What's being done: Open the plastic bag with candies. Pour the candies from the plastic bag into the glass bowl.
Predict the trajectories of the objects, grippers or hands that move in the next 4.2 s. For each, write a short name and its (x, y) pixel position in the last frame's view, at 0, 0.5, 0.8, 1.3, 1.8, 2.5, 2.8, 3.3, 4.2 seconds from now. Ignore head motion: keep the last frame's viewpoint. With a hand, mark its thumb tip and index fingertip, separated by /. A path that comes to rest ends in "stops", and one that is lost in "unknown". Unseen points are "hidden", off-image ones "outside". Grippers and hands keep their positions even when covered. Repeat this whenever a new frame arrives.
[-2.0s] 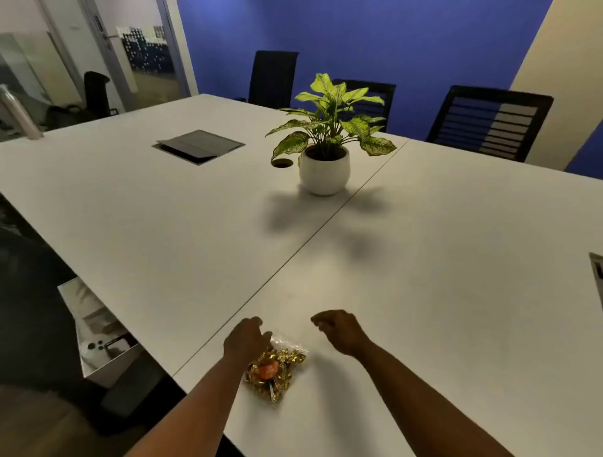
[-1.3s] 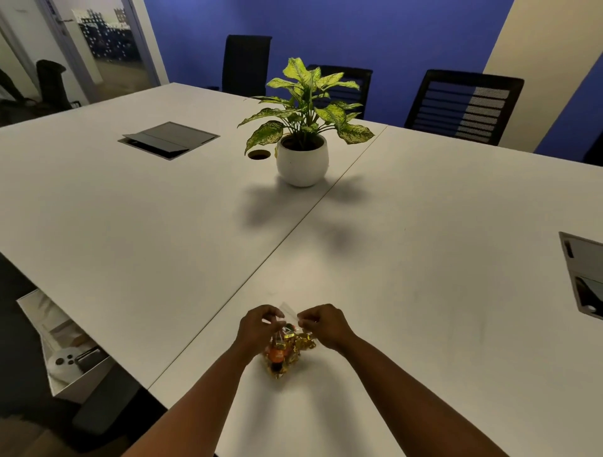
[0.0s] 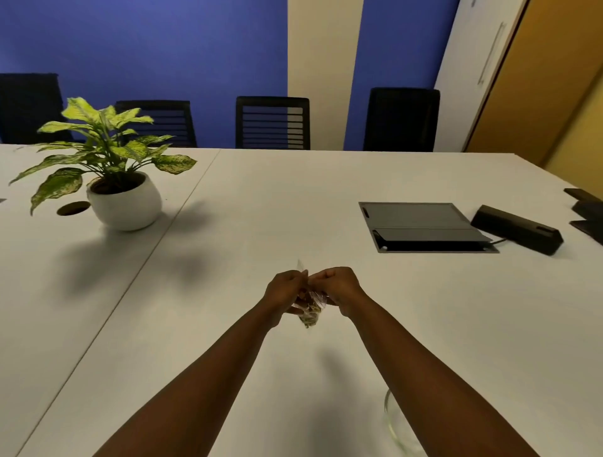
clear plastic bag: (309, 303) (318, 306) (320, 307) (326, 302) (332, 306) (329, 309) (322, 302) (303, 294) (334, 277)
glass bowl: (399, 421) (399, 421) (399, 421) (399, 421) (399, 421) (422, 417) (380, 381) (339, 339) (331, 336)
gold and orange wrapped candies: (309, 310) (318, 311) (320, 313) (326, 312) (330, 316) (327, 318) (320, 311) (300, 302) (339, 286)
left hand: (307, 268)/(311, 285) (313, 277)/(315, 293) (310, 280)/(310, 293) (314, 280)/(312, 294) (319, 287)/(321, 300) (318, 289)/(319, 302) (311, 282)/(311, 296) (293, 273)/(293, 286) (317, 257)/(315, 265)
right hand: (305, 285)/(308, 284) (324, 278)/(322, 282) (329, 278)/(324, 281) (336, 277)/(334, 281) (348, 287)/(351, 292) (412, 391)/(402, 390) (385, 364)/(379, 366) (359, 336)/(354, 335) (348, 266)/(327, 277)

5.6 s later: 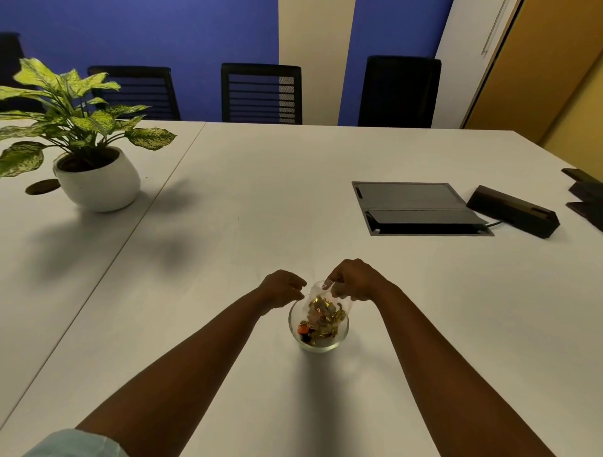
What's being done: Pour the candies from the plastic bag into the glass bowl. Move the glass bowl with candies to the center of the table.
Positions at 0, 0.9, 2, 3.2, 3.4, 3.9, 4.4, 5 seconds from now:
clear plastic bag: (324, 303) (323, 295) (294, 274) (226, 351) (235, 358) stops
glass bowl: (318, 326) (318, 326) (318, 326) (317, 323) (316, 322) (298, 282) (287, 264) (287, 235)
gold and orange wrapped candies: (321, 318) (317, 328) (317, 328) (315, 326) (314, 325) (296, 287) (285, 266) (286, 232)
left hand: (302, 297)/(304, 285) (305, 293)/(300, 285) (268, 286)/(276, 288) (210, 335)/(193, 332) (219, 312)/(205, 310) (257, 265)/(273, 272) (265, 257)/(274, 258) (267, 226)/(277, 231)
right hand: (334, 294)/(324, 288) (322, 281)/(318, 270) (317, 276)/(325, 256) (343, 333)/(346, 322) (336, 338)/(345, 321) (330, 283)/(322, 291) (314, 251)/(310, 262) (313, 228)/(308, 233)

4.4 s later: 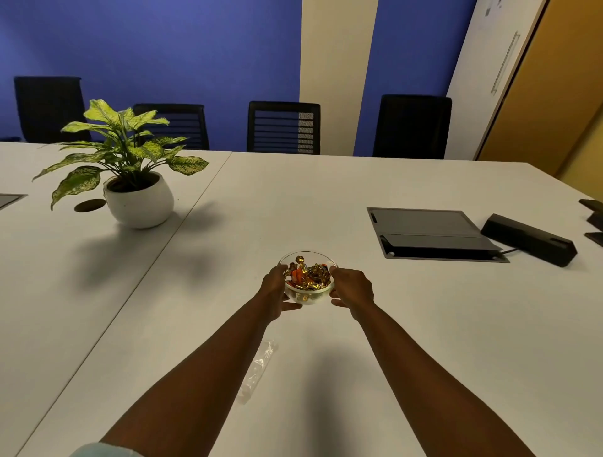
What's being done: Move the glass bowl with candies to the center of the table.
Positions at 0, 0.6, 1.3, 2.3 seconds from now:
glass bowl: (307, 277) (307, 248) (305, 225) (300, 220)
gold and orange wrapped candies: (307, 276) (307, 247) (305, 224) (300, 219)
left hand: (288, 269)/(295, 272) (290, 243)/(298, 248) (291, 223)/(294, 229) (285, 219)/(288, 220)
right hand: (332, 266)/(328, 277) (332, 246)/(326, 251) (324, 227)/(320, 231) (314, 220)/(311, 224)

